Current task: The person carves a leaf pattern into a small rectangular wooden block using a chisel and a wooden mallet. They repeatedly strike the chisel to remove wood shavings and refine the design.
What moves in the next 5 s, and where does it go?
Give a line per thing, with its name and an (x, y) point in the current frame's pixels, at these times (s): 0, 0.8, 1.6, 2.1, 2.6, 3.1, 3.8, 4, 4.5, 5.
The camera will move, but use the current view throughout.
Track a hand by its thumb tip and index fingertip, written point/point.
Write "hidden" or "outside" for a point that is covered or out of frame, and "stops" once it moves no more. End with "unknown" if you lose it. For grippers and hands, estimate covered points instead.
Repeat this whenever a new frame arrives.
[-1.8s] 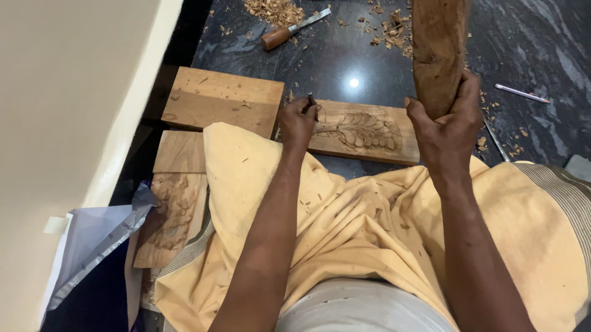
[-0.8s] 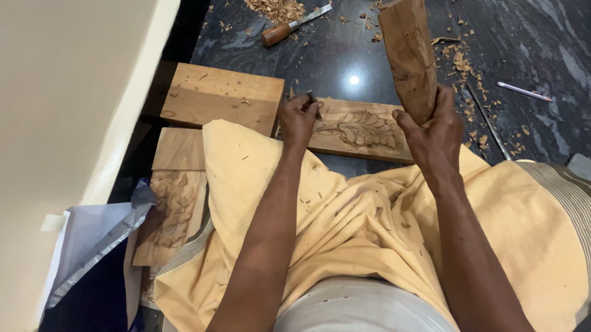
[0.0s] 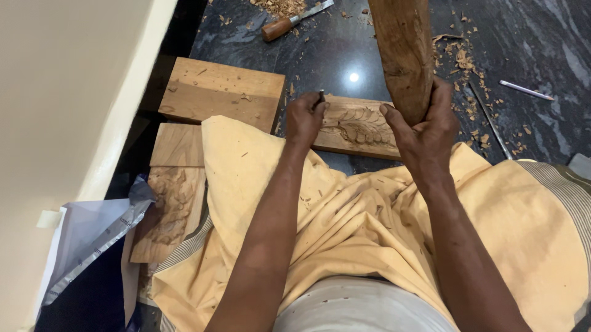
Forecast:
wooden mallet: (404, 53) (391, 97) (386, 100) (386, 100) (386, 101) (387, 102) (384, 93) (390, 36) (345, 52) (379, 82)
small metal carving chisel: (320, 101) (279, 94) (298, 92) (294, 95) (294, 97) (303, 98) (307, 98) (310, 99) (314, 100) (297, 100)
left hand: (327, 103)/(324, 100) (281, 92)/(280, 89) (306, 89)/(305, 89) (299, 89)/(296, 93) (297, 95)/(297, 93) (311, 98)/(309, 98) (317, 99)/(311, 101) (318, 100)/(313, 101) (320, 101)/(312, 102) (304, 96)/(303, 96)
right hand: (382, 105)/(418, 79) (388, 134)/(411, 119) (387, 135)/(407, 122) (386, 135)/(406, 120) (388, 137)/(406, 124) (388, 137)/(406, 123) (383, 130)/(404, 113) (378, 87)/(420, 62) (352, 104)/(393, 59) (373, 124)/(407, 86)

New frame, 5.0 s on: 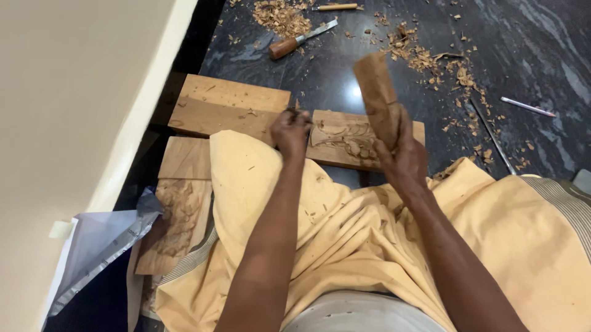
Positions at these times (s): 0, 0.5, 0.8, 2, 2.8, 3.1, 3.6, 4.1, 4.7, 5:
wooden mallet: (379, 101) (398, 87) (402, 66) (397, 91) (400, 71) (410, 61) (358, 96) (399, 87) (384, 83) (350, 108)
small metal carving chisel: (299, 116) (308, 116) (313, 116) (326, 99) (326, 99) (327, 99) (325, 107) (316, 90) (324, 111) (324, 114)
left hand: (307, 112)/(305, 112) (313, 116)/(313, 116) (321, 118)/(316, 119) (333, 104)/(323, 103) (330, 107)/(324, 104) (329, 106)/(326, 104) (325, 116)/(320, 107) (323, 89)/(319, 89) (320, 120)/(322, 114) (317, 121)/(321, 114)
right hand: (373, 141)/(406, 105) (385, 131)/(420, 93) (382, 117)/(433, 77) (391, 132)/(417, 97) (389, 113)/(423, 72) (392, 108)/(431, 70) (372, 124)/(386, 86) (391, 126)/(415, 93) (375, 128)/(401, 87) (363, 143)/(378, 98)

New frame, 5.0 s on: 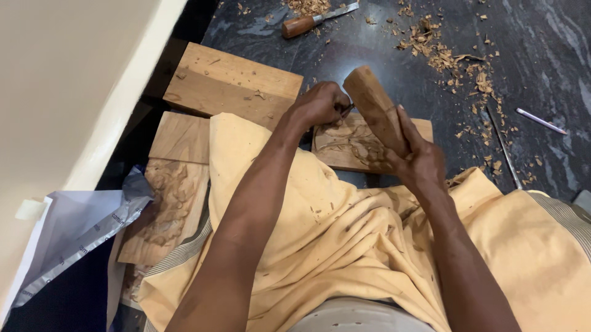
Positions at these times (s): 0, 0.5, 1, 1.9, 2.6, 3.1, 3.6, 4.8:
wooden mallet: (377, 111) (383, 116) (418, 105) (381, 99) (424, 94) (366, 100) (417, 81) (396, 75)
small metal carving chisel: (344, 113) (337, 116) (330, 111) (338, 115) (328, 112) (333, 112) (327, 102) (338, 109)
left hand: (335, 119)/(341, 113) (329, 121)/(336, 117) (334, 116)/(336, 108) (333, 123)/(337, 118) (331, 114)/(332, 109) (333, 119)/(337, 111) (326, 103)/(329, 93) (343, 118)/(344, 110)
right hand: (385, 151)/(410, 104) (386, 153)/(410, 113) (408, 146)/(437, 110) (380, 136)/(408, 92) (411, 135)/(446, 98) (385, 134)/(403, 88) (404, 124)/(438, 87) (392, 119)/(421, 74)

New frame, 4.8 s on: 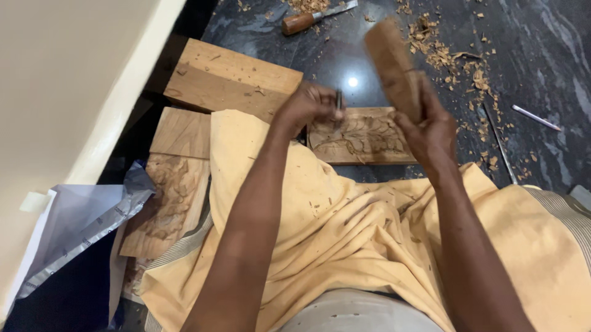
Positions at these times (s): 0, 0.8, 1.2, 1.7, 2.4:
wooden mallet: (395, 72) (405, 62) (366, 90) (412, 76) (374, 94)
small metal carving chisel: (338, 106) (339, 112) (341, 113) (337, 98) (346, 118)
left hand: (343, 114)/(344, 107) (340, 114)/(343, 110) (341, 111)/(344, 110) (339, 99)/(340, 94) (350, 117)/(351, 115)
right hand: (391, 115)/(419, 71) (398, 113)/(427, 66) (390, 120)/(393, 77) (403, 119)/(439, 78) (396, 122)/(402, 79)

